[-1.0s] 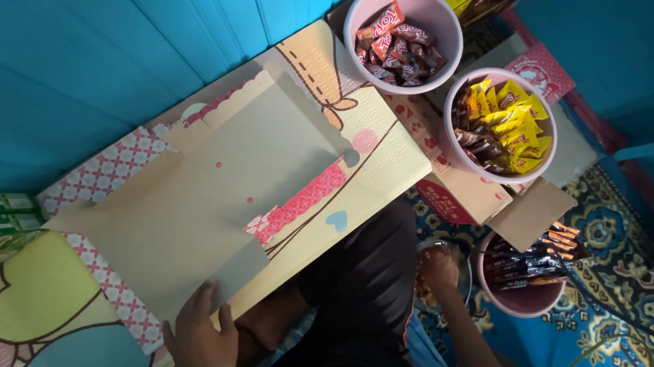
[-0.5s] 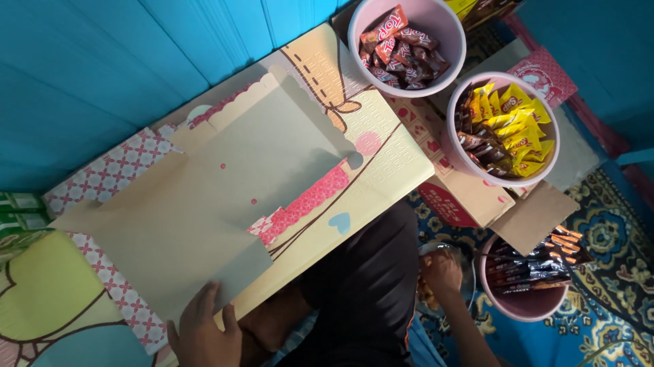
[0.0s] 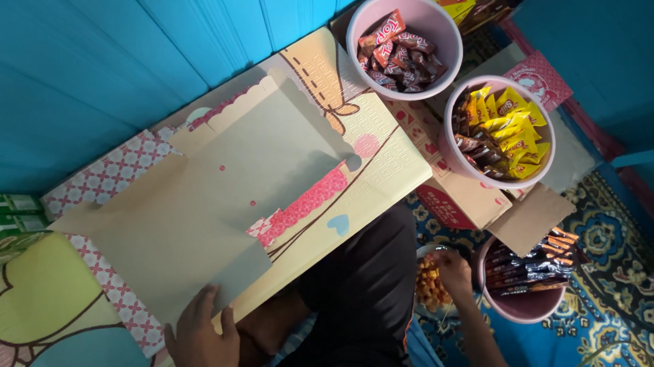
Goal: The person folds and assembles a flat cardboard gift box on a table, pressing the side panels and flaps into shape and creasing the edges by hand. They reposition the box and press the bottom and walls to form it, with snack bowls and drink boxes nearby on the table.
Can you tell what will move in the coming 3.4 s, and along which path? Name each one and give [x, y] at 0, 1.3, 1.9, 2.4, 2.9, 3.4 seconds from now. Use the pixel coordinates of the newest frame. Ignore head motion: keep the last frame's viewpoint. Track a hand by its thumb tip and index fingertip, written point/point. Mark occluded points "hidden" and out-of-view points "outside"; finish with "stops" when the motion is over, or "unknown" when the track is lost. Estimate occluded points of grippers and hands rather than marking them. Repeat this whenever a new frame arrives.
small orange wrapped candy: [430, 261] hidden hidden [282, 351] [280, 348] [284, 329]
left hand: [229, 315]/[212, 289] outside/[157, 344] [243, 302]/[223, 285] [248, 292]/[230, 267] [233, 277]/[231, 270] [221, 268]/[217, 265]

